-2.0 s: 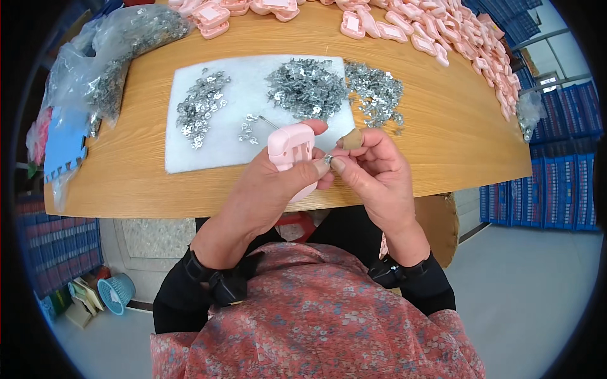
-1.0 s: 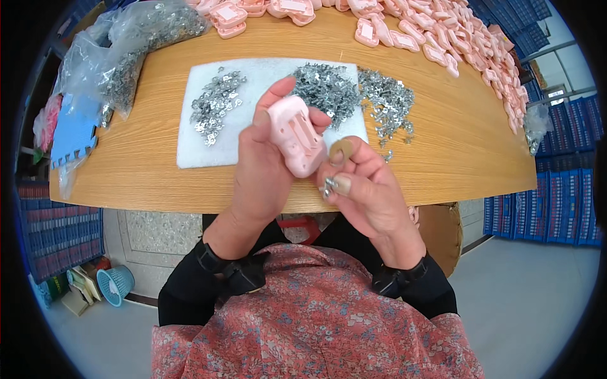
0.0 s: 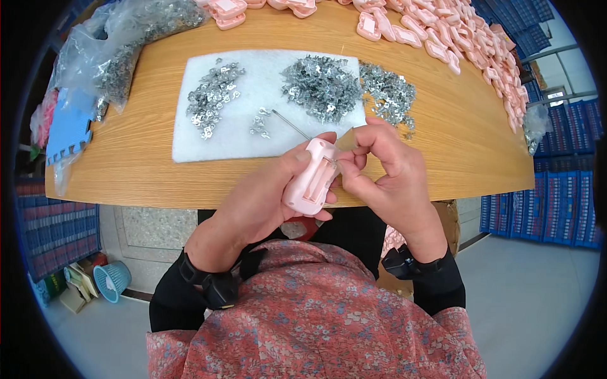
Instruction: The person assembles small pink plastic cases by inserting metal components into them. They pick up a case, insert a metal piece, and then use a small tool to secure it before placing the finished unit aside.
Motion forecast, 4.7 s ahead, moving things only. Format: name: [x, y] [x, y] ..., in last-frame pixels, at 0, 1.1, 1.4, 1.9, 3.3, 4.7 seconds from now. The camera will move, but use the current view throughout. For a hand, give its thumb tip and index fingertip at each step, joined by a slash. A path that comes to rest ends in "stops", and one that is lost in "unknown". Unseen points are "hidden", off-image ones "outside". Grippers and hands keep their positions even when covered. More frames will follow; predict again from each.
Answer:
pink plastic case: [312, 177] [318, 180] [320, 180] [319, 181] [289, 169] [226, 160]
small screwdriver: [295, 128] [295, 128] [295, 128] [295, 128] [295, 128] [283, 109]
left hand: [307, 148]/[328, 140] [312, 151]/[335, 152] [315, 151]/[338, 157] [308, 149]/[334, 150] [298, 144]/[313, 136] [227, 157]/[249, 133]
right hand: [345, 166]/[347, 150] [348, 161]/[351, 144] [348, 161]/[349, 146] [344, 163]/[354, 148] [313, 193]/[316, 170] [303, 125]/[301, 112]

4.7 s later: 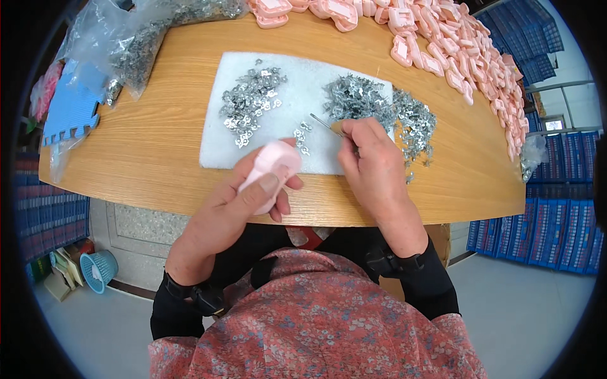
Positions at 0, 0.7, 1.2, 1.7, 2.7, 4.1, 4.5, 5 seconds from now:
pink plastic case: [269, 174] [246, 158] [244, 157] [289, 165] [325, 181] [323, 179] [324, 180] [373, 195]
small screwdriver: [327, 127] [299, 136] [458, 142] [448, 160] [449, 155] [461, 152] [467, 173] [467, 173]
small metal contact piece: hidden hidden hidden hidden hidden [450, 147] [435, 159] [412, 176]
left hand: [278, 174]/[291, 147] [243, 149]/[265, 129] [238, 147]/[256, 127] [296, 160]/[289, 129] [338, 179]/[328, 153] [337, 176]/[324, 151] [341, 177]/[324, 151] [383, 198]/[380, 181]
right hand: [342, 145]/[342, 132] [309, 150]/[315, 143] [445, 147]/[445, 149] [452, 169]/[453, 157] [454, 162]/[455, 157] [461, 158]/[463, 151] [442, 201]/[449, 188] [421, 229]/[428, 223]

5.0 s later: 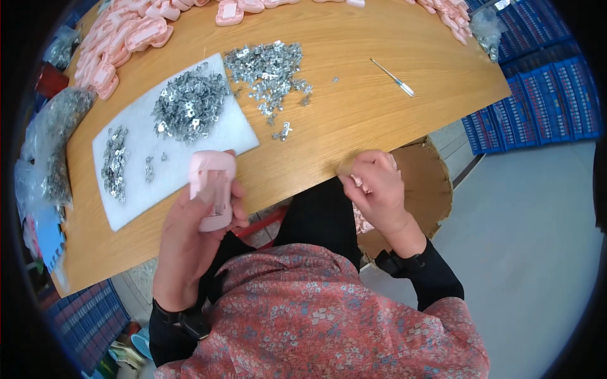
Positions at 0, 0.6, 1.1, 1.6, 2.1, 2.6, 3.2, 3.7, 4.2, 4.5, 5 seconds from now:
pink plastic case: [212, 189] [241, 173] [221, 167] [232, 185] [237, 184] [243, 183] [238, 187] [246, 200] [188, 201] [191, 208] [200, 218]
small metal contact piece: [312, 123] [281, 174] [276, 152] [260, 156] [269, 158] [270, 159] [268, 162] hidden hidden hidden hidden
left hand: [209, 191]/[232, 164] [253, 180]/[254, 137] [221, 160]/[230, 128] [207, 165]/[246, 157] [213, 164]/[251, 156] [219, 162]/[253, 151] [213, 164]/[249, 149] [243, 188]/[242, 157] [185, 175]/[212, 167] [185, 182]/[214, 175] [200, 196]/[222, 199]
right hand: [347, 180]/[346, 170] [277, 181]/[276, 157] [264, 162]/[263, 139] [244, 166]/[246, 140] [253, 167]/[254, 150] [261, 156]/[268, 141] [254, 163]/[250, 153] [253, 171]/[253, 157] [232, 178]/[228, 159] [216, 186]/[214, 161] [220, 188]/[221, 178]

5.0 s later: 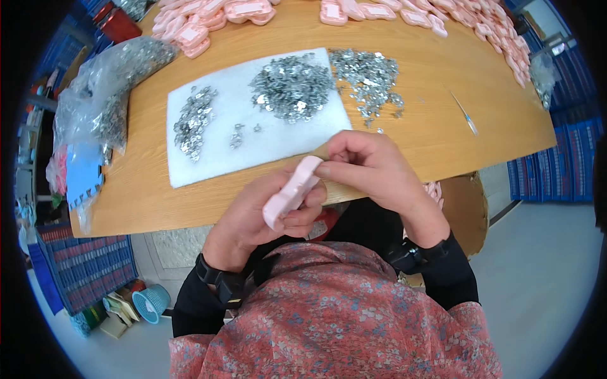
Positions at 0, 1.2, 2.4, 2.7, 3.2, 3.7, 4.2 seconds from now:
pink plastic case: [292, 192] [231, 183] [231, 164] [228, 165] [228, 162] [230, 141] [266, 148]
small metal contact piece: hidden hidden hidden hidden hidden [258, 125] [290, 160]
left hand: [299, 171]/[322, 179] [213, 164]/[232, 142] [237, 155]/[246, 131] [236, 156]/[245, 134] [234, 153]/[243, 130] [246, 135]/[243, 107] [283, 165]/[285, 126]
right hand: [322, 169]/[321, 161] [302, 125]/[297, 118] [300, 120]/[297, 114] [280, 117]/[275, 112] [271, 112]/[270, 109] [262, 118]/[260, 121] [298, 157]/[302, 154]

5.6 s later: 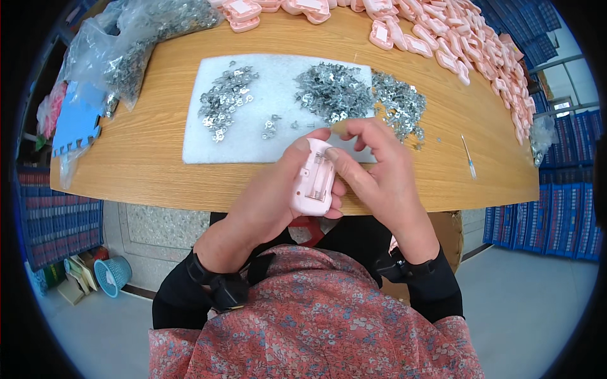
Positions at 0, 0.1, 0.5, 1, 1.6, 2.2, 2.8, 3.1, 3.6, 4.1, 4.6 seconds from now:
pink plastic case: [315, 177] [316, 178] [317, 180] [319, 181] [307, 183] [306, 195] [320, 207] [337, 217] [436, 240] hidden hidden
left hand: [304, 140]/[330, 140] [304, 139]/[326, 136] [308, 143]/[327, 140] [310, 144]/[334, 143] [314, 158]/[337, 158] [307, 167]/[336, 182] [326, 179]/[352, 202] [347, 191]/[368, 222] [401, 238]/[396, 240] [390, 41]/[392, 36] [374, 24]/[376, 23]
right hand: [339, 153]/[340, 135] [335, 159]/[333, 141] [337, 161]/[332, 145] [341, 154]/[338, 145] [348, 161]/[346, 145] [342, 178]/[338, 169] [356, 196]/[350, 187] [368, 206]/[361, 197] [451, 243]/[445, 237] [453, 221]/[452, 221] [461, 218]/[464, 218]

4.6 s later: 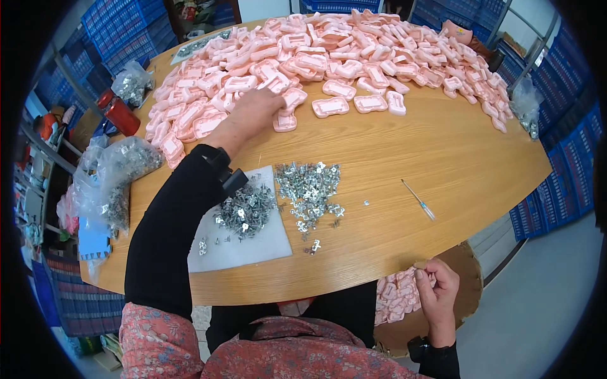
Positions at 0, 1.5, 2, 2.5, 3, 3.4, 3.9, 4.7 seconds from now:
pink plastic case: [273, 86] [161, 286] [156, 283] [155, 284] [152, 279] stops
small screwdriver: [419, 200] [419, 200] [419, 200] [419, 200] [419, 200] [419, 200] [412, 190] [386, 206]
red plastic stool: [295, 307] [275, 317] [272, 315] [269, 311] [265, 308] [274, 310] stops
left hand: [276, 112]/[279, 108] [158, 282]/[155, 266] [157, 296]/[155, 273] [148, 294]/[155, 270] [136, 282]/[146, 254] [140, 279]/[149, 252] [142, 275]/[153, 250] [137, 273]/[149, 250]
right hand: [417, 272]/[421, 271] [284, 315]/[286, 309] [275, 310]/[278, 306] [271, 301]/[271, 295] [289, 307]/[290, 298] [296, 329]/[292, 321] [416, 193]/[418, 188] [398, 214]/[400, 207]

